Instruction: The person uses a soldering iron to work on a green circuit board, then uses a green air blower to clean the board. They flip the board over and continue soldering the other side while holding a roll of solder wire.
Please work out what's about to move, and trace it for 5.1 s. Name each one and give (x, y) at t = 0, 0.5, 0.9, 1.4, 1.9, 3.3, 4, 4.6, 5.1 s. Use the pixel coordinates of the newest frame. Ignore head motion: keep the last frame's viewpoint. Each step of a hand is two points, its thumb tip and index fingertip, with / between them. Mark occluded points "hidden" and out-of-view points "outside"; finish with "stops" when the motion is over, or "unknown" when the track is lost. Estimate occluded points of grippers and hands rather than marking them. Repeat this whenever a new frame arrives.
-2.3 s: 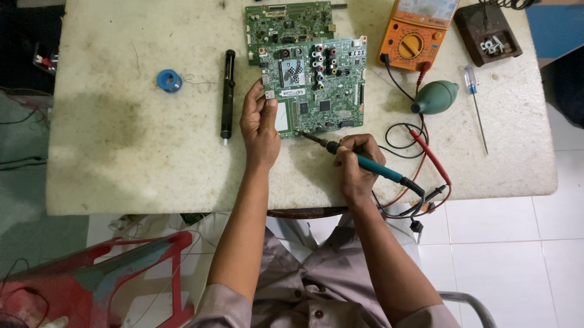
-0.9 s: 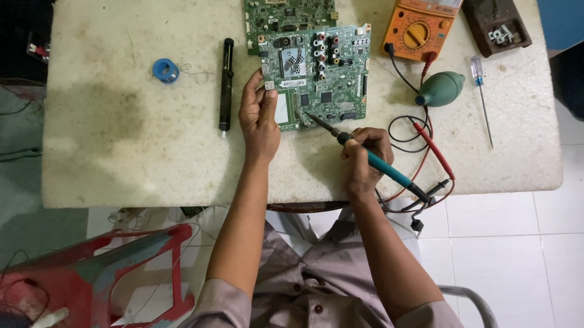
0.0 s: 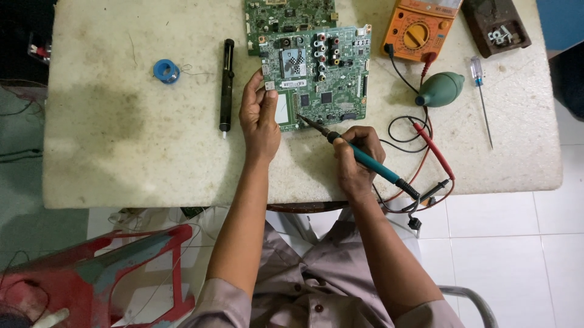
teal soldering iron: (360, 156) (360, 154) (359, 154) (364, 153) (357, 153) (365, 153) (364, 152) (363, 154) (577, 105)
right hand: (338, 138)/(343, 139) (340, 137)/(346, 136) (339, 135)/(343, 134) (345, 134)/(350, 135) (339, 135)/(344, 133) (352, 136)/(353, 135) (348, 135)/(351, 133) (345, 137)/(346, 139) outside/(580, 89)

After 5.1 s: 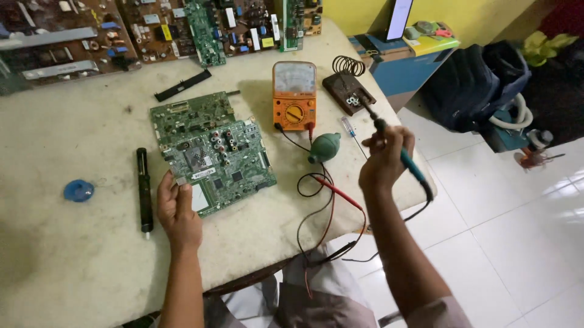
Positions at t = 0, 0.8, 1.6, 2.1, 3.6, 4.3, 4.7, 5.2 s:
teal soldering iron: (393, 142) (367, 91) stops
green rubber air blower: (325, 148) (325, 148) (307, 159) (251, 204) stops
right hand: (391, 126)/(391, 132) (357, 82)/(353, 92) (282, 183)/(312, 139) (231, 210)/(240, 190) (232, 206)/(241, 189) (225, 206)/(235, 188) (229, 204)/(235, 188) (224, 205)/(235, 186)

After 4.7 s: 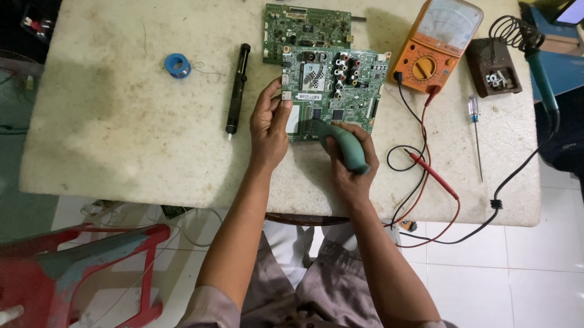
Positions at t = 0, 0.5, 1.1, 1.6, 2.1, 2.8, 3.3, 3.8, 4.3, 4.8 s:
green rubber air blower: (344, 146) (346, 144) (345, 145) (353, 148) (348, 160) (349, 154) (346, 152) (347, 150) (346, 147) (343, 145)
left hand: (285, 104)/(282, 82) (287, 105)/(285, 82) (285, 114)/(285, 88) (286, 118)/(285, 90) (284, 118)/(284, 92) stops
right hand: (328, 138)/(343, 124) (325, 137)/(347, 121) (327, 137)/(347, 123) (336, 149)/(369, 127) (316, 162)/(353, 136) (333, 146)/(340, 142) (332, 145)/(337, 140) (340, 141)/(343, 132) (331, 139)/(346, 124) (336, 137)/(344, 123)

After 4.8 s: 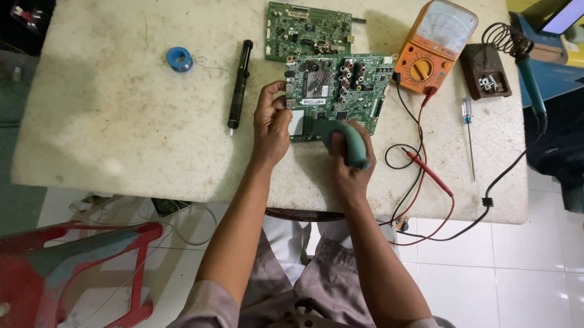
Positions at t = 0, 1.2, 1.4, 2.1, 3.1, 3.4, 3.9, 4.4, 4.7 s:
green rubber air blower: (343, 142) (424, 132) (394, 123) (390, 132) (392, 134) (396, 135) (396, 135) (395, 137) (414, 141)
left hand: (287, 115)/(289, 93) (284, 111)/(280, 80) (282, 112)/(279, 84) (311, 111)/(277, 82) (315, 116)/(275, 69) (320, 136)/(289, 66) (320, 126)/(292, 86) (305, 108)/(298, 98) (292, 102)/(290, 86)
right hand: (339, 133)/(347, 120) (401, 122)/(450, 117) (369, 122)/(415, 108) (377, 136)/(411, 111) (377, 137)/(414, 115) (378, 137)/(417, 116) (376, 137)/(418, 119) (378, 135)/(419, 118) (377, 132)/(435, 125)

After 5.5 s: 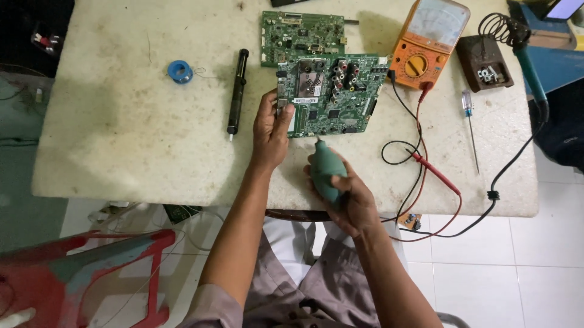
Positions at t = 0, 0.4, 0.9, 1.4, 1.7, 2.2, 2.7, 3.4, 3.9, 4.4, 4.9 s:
large green circuit board with white label: (329, 95) (330, 96) (332, 95) (334, 94) (329, 96) (329, 93) (322, 93) (333, 118) (356, 137) (333, 109) (334, 113)
green rubber air blower: (328, 172) (313, 174) (314, 165) (317, 152) (339, 143) (436, 124) (443, 123) (475, 130) stops
left hand: (289, 106)/(291, 92) (289, 108)/(289, 91) (292, 107)/(291, 93) (291, 108)/(291, 93) (289, 110)/(290, 95) (290, 104)/(292, 92) (281, 102)/(282, 88) (286, 111)/(260, 84) (312, 148)/(278, 164) (306, 106)/(301, 100) (312, 113)/(307, 99)
right hand: (333, 180)/(332, 152) (304, 162)/(301, 162) (299, 153)/(298, 160) (308, 139)/(303, 144) (335, 135)/(341, 117) (416, 134)/(458, 104) (416, 130)/(437, 107) (389, 146)/(400, 123) (433, 133)/(421, 139) (424, 97)/(435, 92) (539, 80)/(517, 82)

